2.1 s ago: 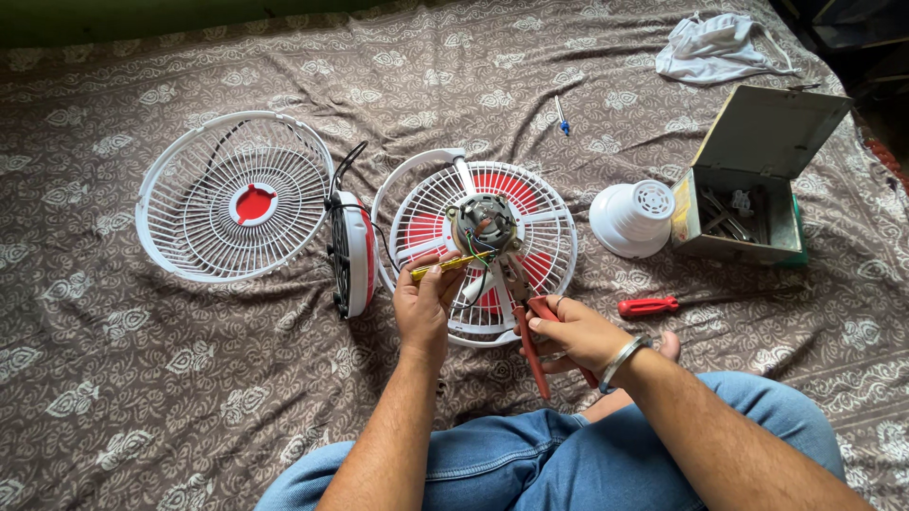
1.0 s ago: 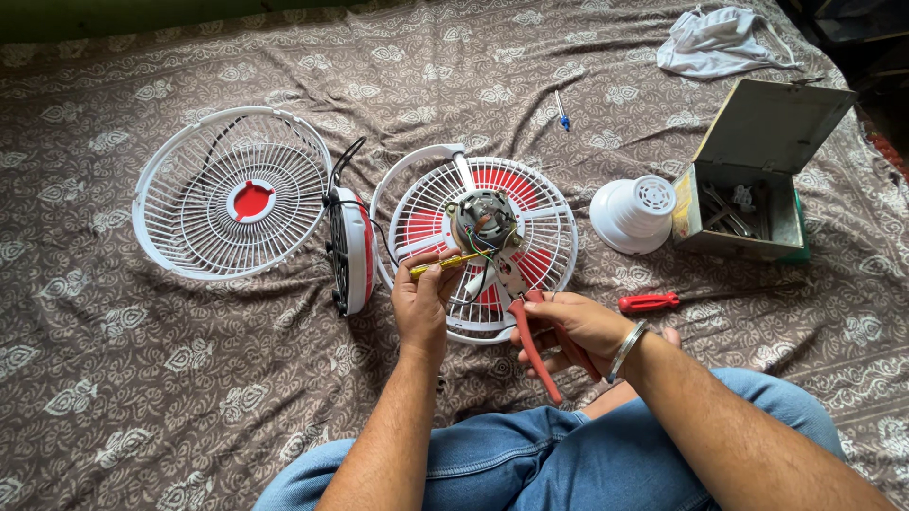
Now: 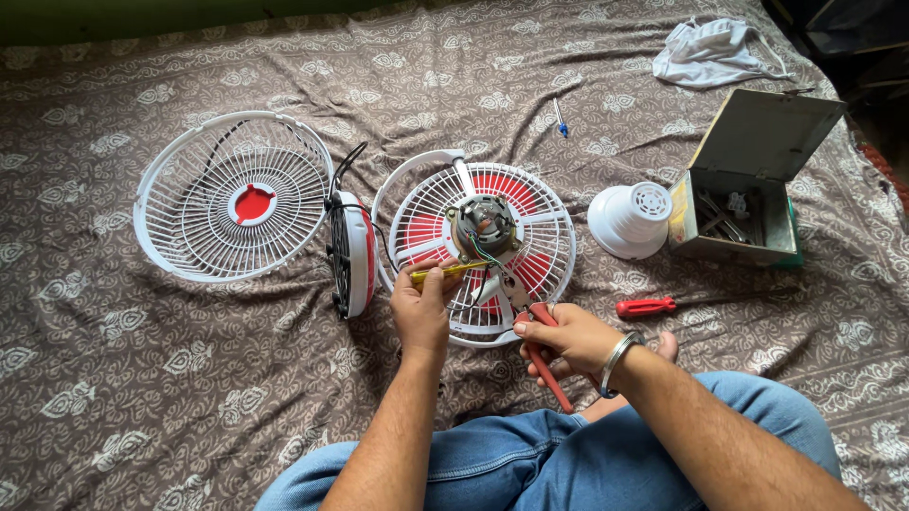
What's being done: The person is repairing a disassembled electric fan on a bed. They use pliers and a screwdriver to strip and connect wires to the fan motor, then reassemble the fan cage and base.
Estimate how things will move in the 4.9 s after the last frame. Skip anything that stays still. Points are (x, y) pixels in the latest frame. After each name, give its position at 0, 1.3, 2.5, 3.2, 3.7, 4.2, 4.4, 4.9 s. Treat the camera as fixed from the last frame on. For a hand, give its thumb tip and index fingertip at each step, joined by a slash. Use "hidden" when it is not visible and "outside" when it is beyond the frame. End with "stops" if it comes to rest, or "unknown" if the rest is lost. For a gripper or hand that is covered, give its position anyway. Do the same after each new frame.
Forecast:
yellow screwdriver: (447, 270) (427, 265) (451, 272) (450, 274) (450, 275) (449, 278) (452, 279) (434, 288)
red-handled pliers: (534, 319) (548, 311) (555, 319) (533, 324) (531, 325) (538, 319) (541, 319) (545, 321)
left hand: (433, 267)/(435, 261) (407, 269)/(411, 262) (431, 271)/(432, 263) (436, 271)/(439, 265) (435, 273)/(438, 265) (433, 274)/(438, 269) (436, 275)/(440, 268) (417, 273)/(424, 268)
right hand: (519, 326)/(520, 335) (534, 325)/(547, 312) (558, 337)/(577, 328) (526, 327)/(523, 331) (525, 322)/(518, 333) (529, 328)/(536, 330) (526, 322)/(536, 319) (530, 324)/(536, 329)

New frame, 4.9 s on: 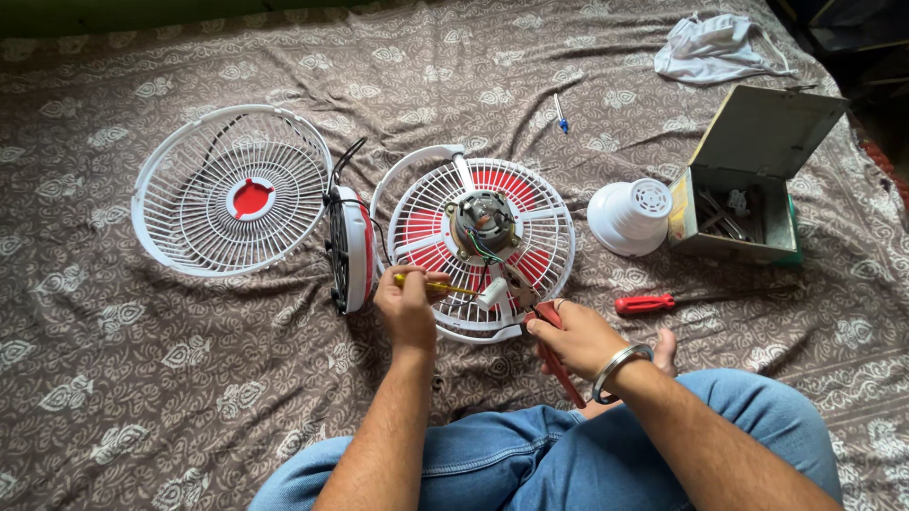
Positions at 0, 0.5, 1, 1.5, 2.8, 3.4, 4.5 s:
yellow screwdriver: (433, 285) (454, 269) (424, 251) (455, 257) (431, 260) (432, 253) (461, 269)
left hand: (416, 269)/(423, 264) (443, 265)/(446, 258) (423, 255)/(417, 244) (443, 258)/(445, 248) (430, 262)/(426, 250) (432, 259)/(428, 244) (451, 266)/(452, 262)

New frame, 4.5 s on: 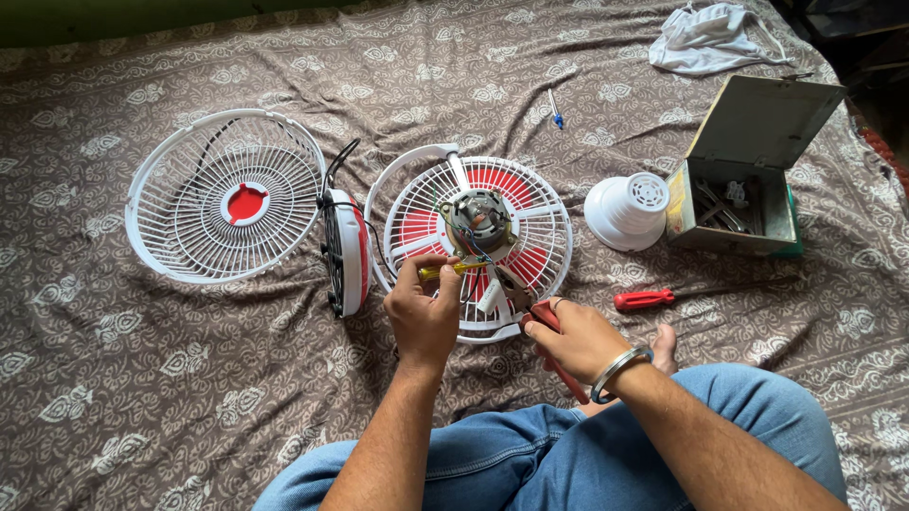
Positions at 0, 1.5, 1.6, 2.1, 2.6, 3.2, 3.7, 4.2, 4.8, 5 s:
red-handled pliers: (541, 317) (533, 311) (533, 312) (524, 311) (525, 304) (527, 301) (538, 312) (537, 312) (540, 307) (542, 304)
small white capacitor: (489, 297) (489, 297) (489, 297) (489, 297) (482, 290) (480, 285) (486, 290) (490, 289) (500, 285) (507, 280)
right hand: (526, 324)/(535, 324) (531, 327)/(524, 314) (529, 327)/(524, 317) (520, 325)/(511, 317) (517, 318)/(513, 311) (520, 318)/(518, 305) (532, 329)/(529, 316) (531, 329)/(529, 312) (537, 322)/(533, 316) (538, 318)/(534, 306)

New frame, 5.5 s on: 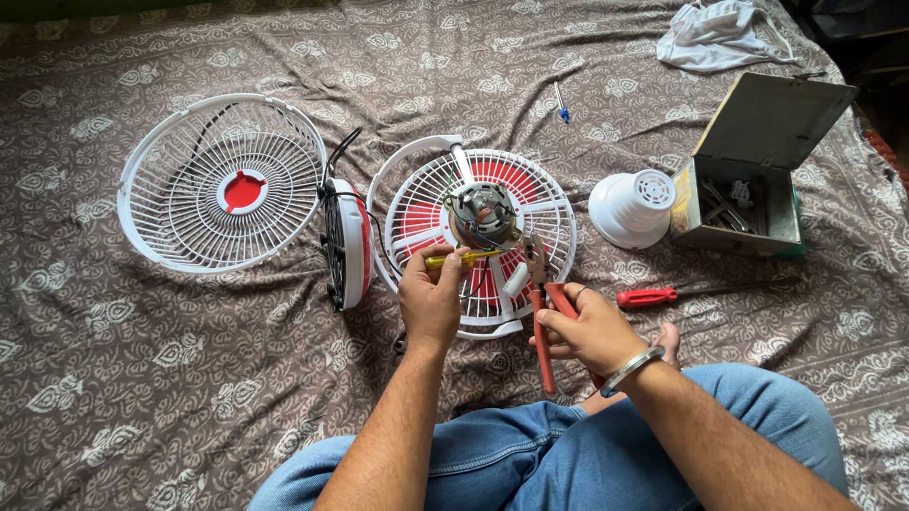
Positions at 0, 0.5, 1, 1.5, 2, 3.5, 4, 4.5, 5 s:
small white capacitor: (517, 278) (512, 284) (510, 286) (510, 284) (508, 280) (497, 267) (495, 268) stops
right hand: (541, 312)/(537, 301) (535, 313)/(532, 306) (534, 310)/(533, 304) (536, 305)/(537, 295) (531, 309)/(536, 295) (543, 299)/(539, 291) (538, 295)/(550, 282) stops

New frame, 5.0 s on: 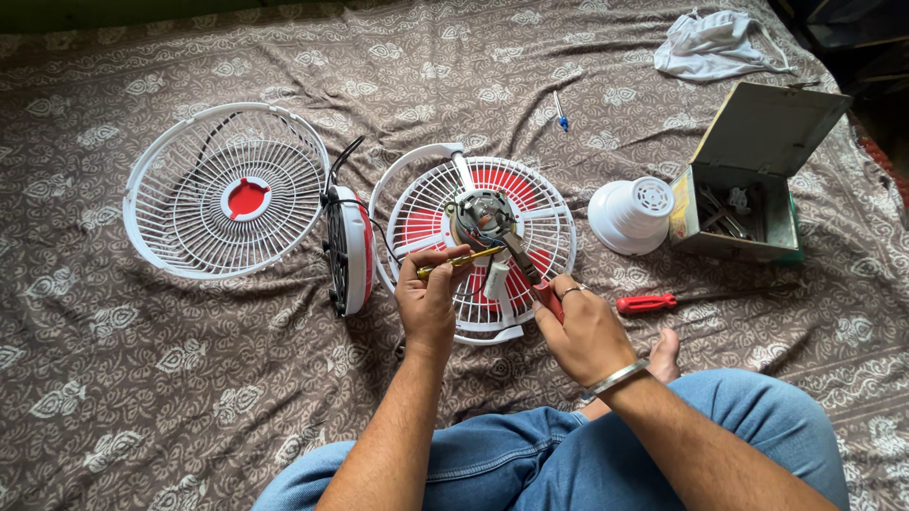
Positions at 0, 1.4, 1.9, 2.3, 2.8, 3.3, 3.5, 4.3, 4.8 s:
yellow screwdriver: (459, 261) (436, 271) (456, 267) (458, 267) (457, 273) (453, 272) (451, 270) (452, 268) (451, 262)
red-handled pliers: (544, 291) (568, 284) (553, 288) (545, 301) (546, 301) (547, 311) (537, 323) (531, 312) (534, 312)
left hand: (445, 262)/(444, 256) (415, 272)/(419, 262) (440, 266)/(441, 261) (444, 267)/(445, 261) (439, 272)/(444, 263) (424, 276)/(426, 266) (423, 274)/(426, 262) (423, 274)/(423, 261) (436, 265)/(427, 258)
right hand: (537, 303)/(549, 295) (557, 292)/(566, 289) (546, 297)/(554, 290) (541, 314)/(544, 303) (542, 313)/(548, 299) (543, 323)/(548, 308) (537, 331)/(527, 326) (534, 309)/(520, 312) (535, 312)/(523, 315)

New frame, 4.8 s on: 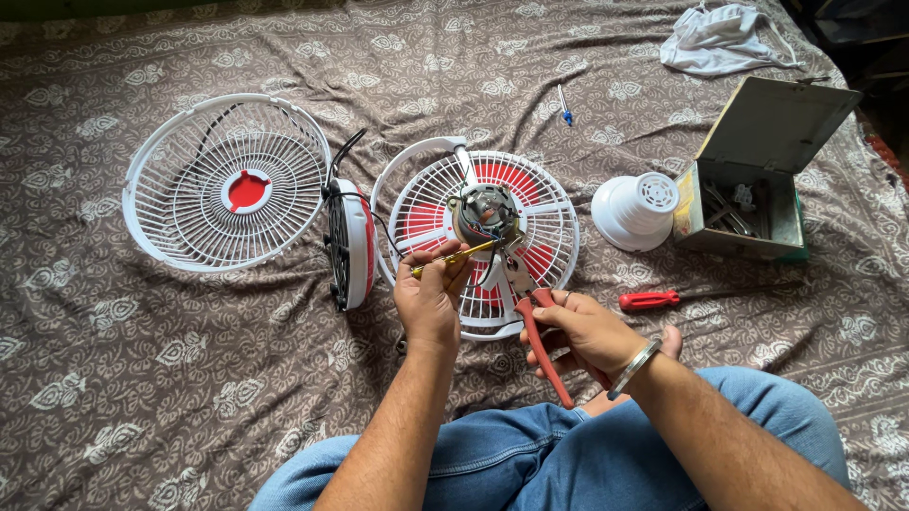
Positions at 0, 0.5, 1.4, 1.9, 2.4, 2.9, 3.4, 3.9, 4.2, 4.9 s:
yellow screwdriver: (453, 257) (457, 257) (474, 256) (494, 272) (496, 274) (495, 274) (499, 265) (512, 270) (485, 254) (466, 248)
red-handled pliers: (537, 308) (539, 305) (549, 301) (551, 300) (550, 298) (548, 299) (543, 307) (534, 322) (539, 315) (562, 303)
small white capacitor: (490, 274) (494, 272) (508, 262) (513, 261) (516, 258) (511, 262) (508, 271) (506, 263) (510, 271) (521, 270)
left hand: (437, 260)/(429, 253) (438, 260)/(431, 255) (462, 257)/(457, 252) (482, 281)/(485, 251) (483, 288)/(497, 262) (483, 284)/(494, 267) (496, 273)/(503, 289) (514, 278)/(521, 292) (481, 259)/(492, 280) (464, 257)/(476, 273)
right hand: (538, 308)/(526, 312) (540, 304)/(529, 309) (550, 301)/(540, 303) (551, 302)/(541, 302) (551, 300)/(543, 301) (549, 303)/(538, 302) (540, 310)/(533, 310) (531, 323)/(525, 319) (534, 321)/(529, 317) (560, 311)/(557, 305)

